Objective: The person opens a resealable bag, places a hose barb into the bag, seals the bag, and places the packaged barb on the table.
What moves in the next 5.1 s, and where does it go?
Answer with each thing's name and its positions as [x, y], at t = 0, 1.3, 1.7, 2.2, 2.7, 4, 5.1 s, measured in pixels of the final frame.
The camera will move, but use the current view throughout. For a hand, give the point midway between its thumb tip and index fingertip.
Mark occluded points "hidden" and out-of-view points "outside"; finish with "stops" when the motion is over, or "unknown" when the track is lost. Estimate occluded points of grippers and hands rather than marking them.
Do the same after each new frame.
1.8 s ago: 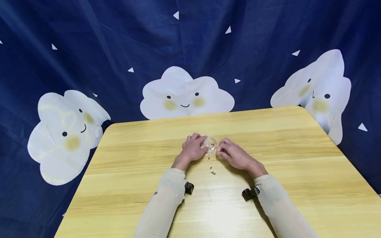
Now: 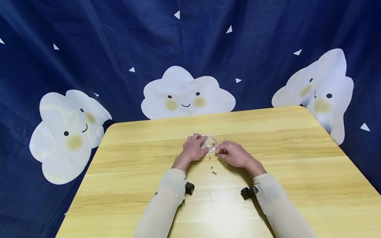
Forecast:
small metal hose barb: [215, 173] [216, 171] [217, 168] [219, 147] [214, 144] hidden hidden
right hand: [217, 157] [215, 172] [217, 167] [218, 148] [214, 144] [211, 159] [211, 162]

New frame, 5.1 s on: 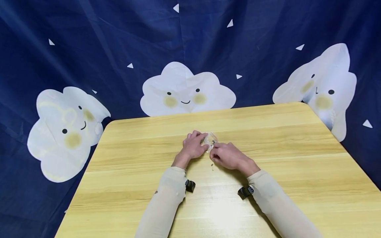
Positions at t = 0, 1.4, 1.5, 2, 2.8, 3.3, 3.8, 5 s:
small metal hose barb: [211, 157] [214, 141] [214, 141] hidden hidden hidden hidden hidden
small metal hose barb: [212, 165] [212, 165] [212, 165] [212, 165] [212, 165] [211, 165] [212, 165] [215, 140]
right hand: [211, 160] [214, 142] [215, 142] [216, 149] [213, 165] [211, 167] [212, 167] [215, 141]

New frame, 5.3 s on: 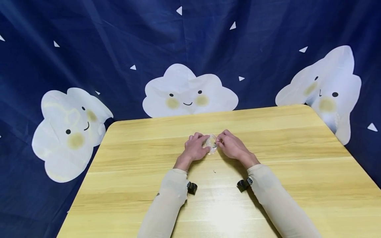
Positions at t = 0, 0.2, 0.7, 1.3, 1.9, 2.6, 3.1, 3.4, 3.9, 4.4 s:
small metal hose barb: [215, 171] [215, 171] [215, 171] [215, 171] [215, 171] [216, 172] [220, 154] [216, 143] [216, 144] hidden
right hand: [216, 144] [218, 145] [219, 150] [218, 162] [215, 173] [216, 174] [220, 155] [217, 145] [215, 144] [218, 141]

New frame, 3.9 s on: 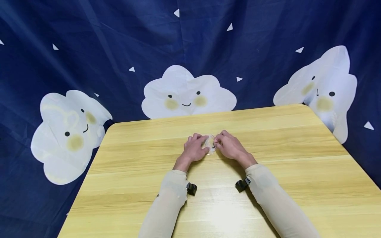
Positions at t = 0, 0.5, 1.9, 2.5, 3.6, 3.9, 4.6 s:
clear resealable plastic bag: [211, 145] [212, 145] [211, 149] [212, 153] [213, 155] [214, 156] [214, 151]
right hand: [214, 144] [217, 141] [217, 142] [219, 141] [219, 144] [219, 145] [221, 140]

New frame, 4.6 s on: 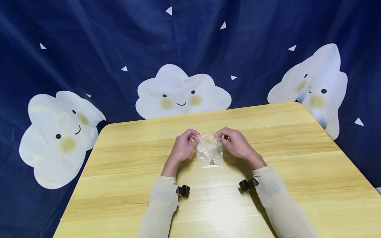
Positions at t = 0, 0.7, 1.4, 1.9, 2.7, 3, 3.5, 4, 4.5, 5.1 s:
clear resealable plastic bag: [210, 150] [205, 139] [208, 139] [204, 137] [205, 139] [206, 142] [210, 141] [214, 137] [214, 137] [212, 140]
left hand: [198, 138] [194, 131] [197, 131] [194, 127] [191, 127] [192, 127] [196, 129] [199, 129] stops
right hand: [216, 139] [219, 129] [221, 128] [214, 135] [214, 141] [216, 140] [223, 131] [226, 126] [227, 127] [224, 130]

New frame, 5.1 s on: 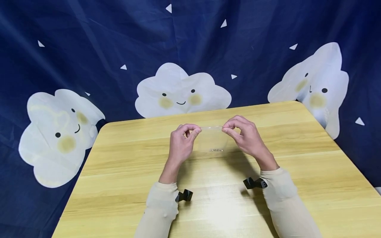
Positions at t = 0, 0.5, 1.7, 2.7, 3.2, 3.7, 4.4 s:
clear resealable plastic bag: [212, 139] [212, 140] [213, 142] [212, 145] [211, 143] [209, 140] [208, 159]
left hand: [199, 129] [201, 130] [206, 132] [209, 133] [205, 131] [196, 129] [191, 145]
right hand: [224, 130] [222, 130] [217, 133] [213, 134] [218, 133] [227, 130] [223, 143]

